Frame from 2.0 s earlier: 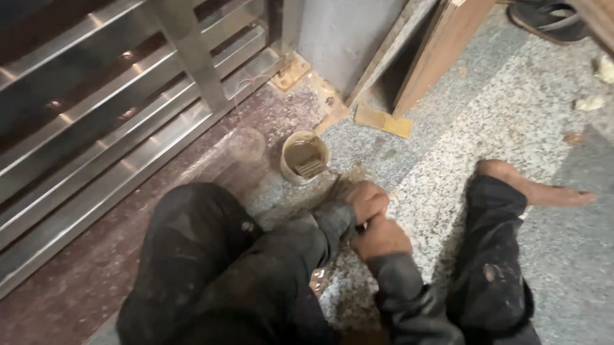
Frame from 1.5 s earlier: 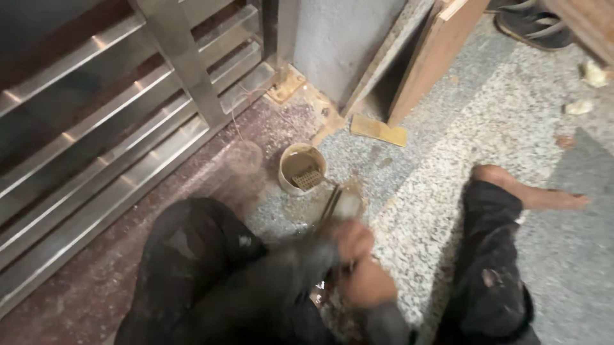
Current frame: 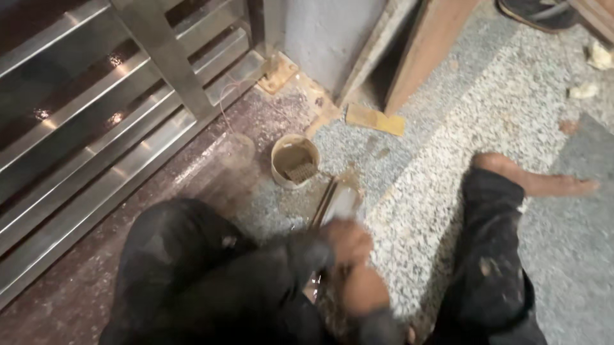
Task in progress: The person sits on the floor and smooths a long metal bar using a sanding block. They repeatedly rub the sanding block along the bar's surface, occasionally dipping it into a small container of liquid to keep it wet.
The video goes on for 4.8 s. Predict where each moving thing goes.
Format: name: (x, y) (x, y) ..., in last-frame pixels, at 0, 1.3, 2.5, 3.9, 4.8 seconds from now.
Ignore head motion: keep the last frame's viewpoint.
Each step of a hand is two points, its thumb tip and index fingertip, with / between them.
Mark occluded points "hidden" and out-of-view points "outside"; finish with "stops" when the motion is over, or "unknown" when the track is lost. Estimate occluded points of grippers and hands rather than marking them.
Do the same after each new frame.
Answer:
left hand: (366, 245)/(359, 249) (368, 240)/(361, 246) (360, 224)/(359, 223) (332, 268)/(344, 235) (334, 275)/(339, 228)
right hand: (336, 254)/(354, 259) (329, 273)/(347, 273) (333, 277)/(345, 271) (351, 263)/(357, 240) (333, 259)/(343, 239)

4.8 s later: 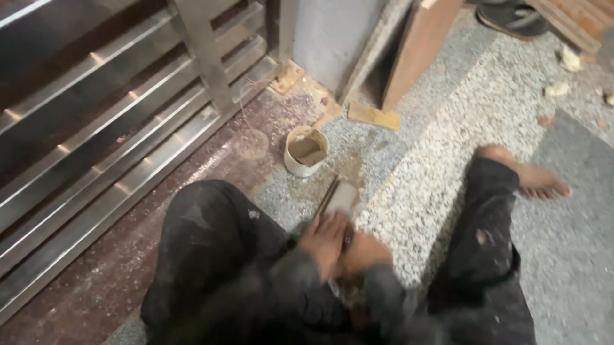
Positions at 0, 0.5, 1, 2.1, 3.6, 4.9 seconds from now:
flat slotted metal plane blade: (347, 236) (332, 238) (336, 235) (345, 207) (365, 211) (359, 251)
left hand: (340, 260)/(343, 217) (348, 273)/(353, 236) (339, 262)/(344, 227) (288, 114)/(289, 103) (323, 131)/(320, 123) (331, 216)/(328, 222)
right hand: (339, 243)/(347, 227) (343, 266)/(346, 251) (339, 252)/(349, 240) (344, 225)/(362, 198) (379, 219)/(383, 211) (366, 248)/(357, 246)

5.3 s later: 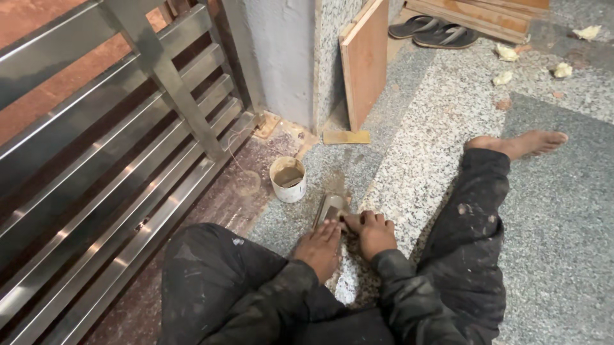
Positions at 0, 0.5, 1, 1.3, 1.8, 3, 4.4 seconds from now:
flat slotted metal plane blade: (345, 224) (341, 231) (338, 252) (343, 218) hidden (352, 263) (337, 258)
left hand: (335, 252)/(338, 226) (340, 276)/(329, 229) (340, 276)/(328, 233) (346, 260)/(332, 211) (341, 255)/(328, 209) (348, 283)/(330, 236) (350, 293)/(328, 241)
right hand: (364, 243)/(350, 222) (350, 236)/(337, 219) (344, 258)/(330, 235) (348, 259)/(342, 221) (343, 257)/(337, 216) (348, 256)/(339, 232) (345, 250)/(335, 230)

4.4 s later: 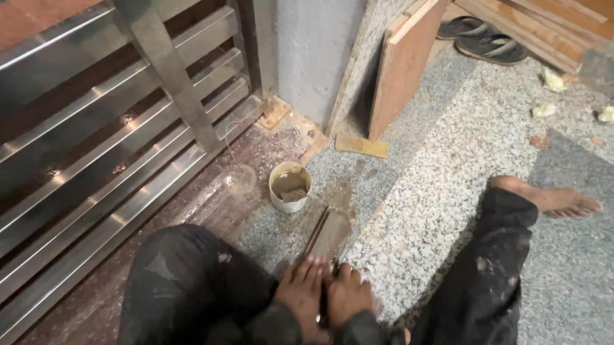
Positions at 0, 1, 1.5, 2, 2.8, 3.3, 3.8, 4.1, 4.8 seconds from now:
flat slotted metal plane blade: (327, 276) (347, 267) (351, 258) (346, 247) (341, 284) (342, 280) (339, 274) (347, 252) (351, 267)
left hand: (334, 319)/(320, 255) (331, 312)/(329, 248) (332, 299)/(330, 237) (333, 261)/(335, 217) (331, 320)/(322, 260) (329, 299)/(327, 256) (325, 295)/(325, 241) (334, 263)/(331, 224) (337, 298)/(331, 243)
right hand: (337, 269)/(330, 244) (343, 265)/(348, 243) (342, 258)/(345, 233) (339, 247)/(341, 223) (341, 268)/(340, 240) (339, 271)/(343, 246) (330, 259)/(335, 236) (342, 258)/(341, 229) (343, 265)/(344, 238)

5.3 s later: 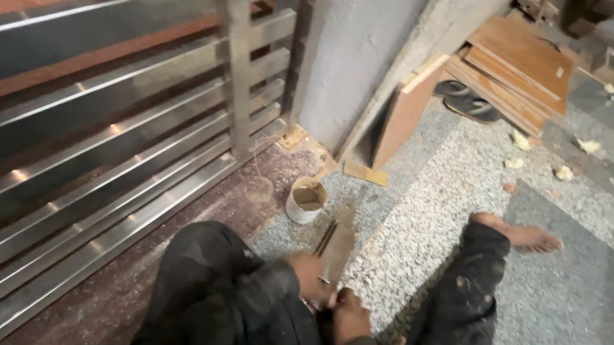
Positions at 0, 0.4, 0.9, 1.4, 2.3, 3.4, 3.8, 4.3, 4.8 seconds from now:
flat slotted metal plane blade: (331, 295) (372, 273) (326, 207) (319, 199) (361, 279) (354, 256) (343, 264) (341, 253) (344, 256)
small dark ridged block: (311, 205) hidden hidden hidden (308, 183) stops
left hand: (331, 298)/(318, 274) (325, 195)/(310, 163) (311, 189)/(315, 179) (316, 184)/(316, 178) (346, 221)/(324, 218) (332, 287)/(321, 236) (336, 283)/(335, 238) (338, 284)/(338, 233) (337, 293)/(337, 239)
right hand: (337, 305)/(337, 277) (371, 279)/(369, 258) (342, 208)/(334, 204) (325, 204)/(327, 202) (376, 286)/(373, 283) (350, 276)/(362, 255) (338, 265)/(342, 254) (344, 267)/(346, 240) (345, 277)/(346, 242)

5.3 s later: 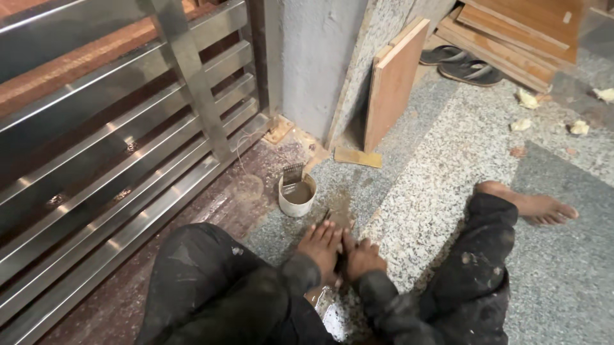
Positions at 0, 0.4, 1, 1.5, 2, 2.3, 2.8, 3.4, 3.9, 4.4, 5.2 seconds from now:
flat slotted metal plane blade: (342, 253) (345, 245) (335, 284) (327, 298) (329, 298) (351, 269) (342, 260) (345, 282) (348, 280) (347, 280) (341, 266)
left hand: (339, 273)/(339, 223) (341, 270)/(343, 228) (329, 315)/(333, 260) (327, 319)/(327, 269) (331, 336)/(324, 277) (348, 307)/(344, 247) (349, 291)/(335, 243) (342, 314)/(331, 263) (343, 305)/(330, 266) (348, 321)/(330, 266) (331, 300)/(320, 242)
right hand: (339, 265)/(344, 235) (338, 265)/(351, 232) (339, 290)/(346, 257) (331, 302)/(342, 262) (333, 309)/(342, 265) (344, 289)/(354, 250) (343, 267)/(336, 239) (336, 269)/(330, 249) (340, 267)/(337, 247) (338, 267)/(336, 252) (337, 266)/(327, 241)

